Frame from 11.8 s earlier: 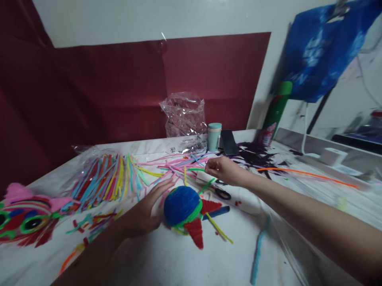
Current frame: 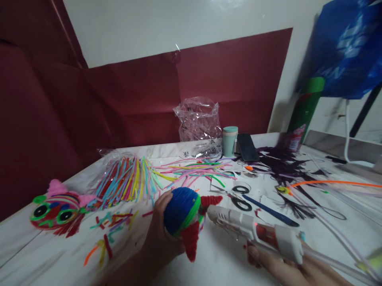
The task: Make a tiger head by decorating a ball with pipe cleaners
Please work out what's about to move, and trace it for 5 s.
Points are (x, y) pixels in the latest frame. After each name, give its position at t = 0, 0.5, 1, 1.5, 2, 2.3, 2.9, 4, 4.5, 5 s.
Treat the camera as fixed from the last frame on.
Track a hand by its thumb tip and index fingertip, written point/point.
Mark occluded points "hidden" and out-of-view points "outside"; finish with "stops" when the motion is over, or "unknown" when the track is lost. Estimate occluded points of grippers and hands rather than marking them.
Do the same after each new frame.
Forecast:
blue ball with red ears (tiger head): (184, 213) (184, 212) (190, 220) (188, 219) (189, 219) (189, 219) (192, 221) (186, 216) stops
white hot glue gun: hidden hidden hidden (258, 245) (257, 247) (258, 247) (258, 252) (259, 235) (259, 238) (259, 230)
left hand: (191, 232)/(173, 195) (189, 236)/(173, 196) (195, 249)/(182, 199) (192, 246)/(179, 198) (192, 247)/(179, 198) (194, 248)/(180, 198) (197, 251)/(184, 201) (197, 245)/(176, 198) (197, 243)/(175, 197) (193, 238)/(174, 196)

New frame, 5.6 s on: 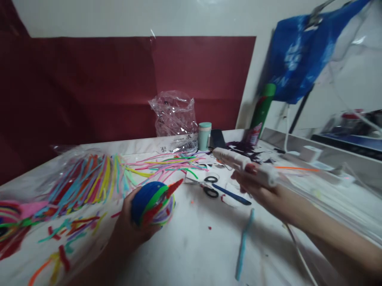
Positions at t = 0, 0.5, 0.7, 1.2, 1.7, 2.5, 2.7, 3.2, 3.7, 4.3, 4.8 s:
blue ball with red ears (tiger head): (152, 206) (157, 209) (158, 211) (158, 214) (159, 219) (160, 220) (160, 220) (159, 219) (159, 219) stops
white hot glue gun: (245, 167) (245, 181) (241, 184) stops
short green pipe cleaner: (190, 172) (190, 172) (190, 172) (189, 172) (157, 220) (153, 224) (154, 224) (157, 219) (163, 219) stops
right hand: (239, 180)/(238, 184) (260, 189)/(250, 185) (257, 185)/(248, 180) (191, 173)/(194, 171) (183, 210)/(181, 215) (177, 219)/(176, 224) (176, 215)/(174, 218) (175, 232)/(164, 225) (180, 232)/(166, 223) (175, 235)/(164, 229) (169, 238)/(160, 235)

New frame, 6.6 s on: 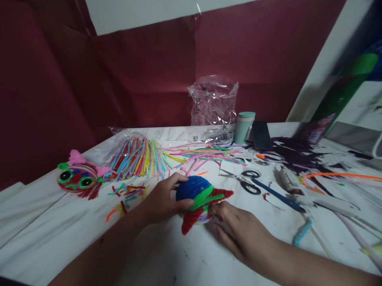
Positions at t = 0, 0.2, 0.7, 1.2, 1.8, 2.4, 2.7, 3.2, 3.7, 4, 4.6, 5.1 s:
blue ball with red ears (tiger head): (195, 199) (194, 200) (195, 201) (197, 201) (194, 201) (194, 202) (196, 205) (196, 206) (196, 207) (194, 207) (197, 208) (198, 208)
short green pipe cleaner: (209, 199) (208, 204) (208, 202) (208, 202) (202, 198) (204, 205) (205, 209) (206, 209) (205, 209) (204, 208) (203, 212) (204, 212)
left hand: (195, 204)/(191, 182) (197, 207)/(189, 182) (198, 207)/(190, 182) (200, 207)/(190, 182) (196, 206)/(190, 179) (195, 213)/(193, 183) (197, 216)/(194, 185) (197, 218)/(194, 186) (201, 215)/(195, 186) (199, 214)/(193, 187) (198, 216)/(196, 187) (199, 217)/(197, 188)
right hand: (218, 225)/(212, 223) (215, 228)/(210, 226) (216, 231)/(207, 220) (216, 230)/(206, 208) (223, 243)/(208, 231) (222, 223)/(213, 209) (223, 229)/(215, 218) (222, 228)/(208, 219) (221, 225)/(209, 217) (226, 218)/(215, 215) (224, 218)/(215, 224) (220, 220)/(211, 222)

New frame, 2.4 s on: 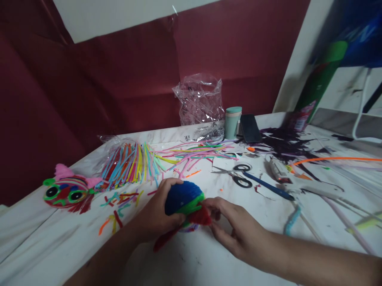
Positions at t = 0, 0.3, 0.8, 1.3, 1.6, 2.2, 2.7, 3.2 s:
right hand: (213, 223)/(202, 210) (214, 229)/(205, 219) (212, 228)/(198, 221) (211, 225)/(199, 218) (216, 217)/(204, 216) (214, 217)/(205, 225) (210, 220)/(202, 224) (209, 210)/(204, 199)

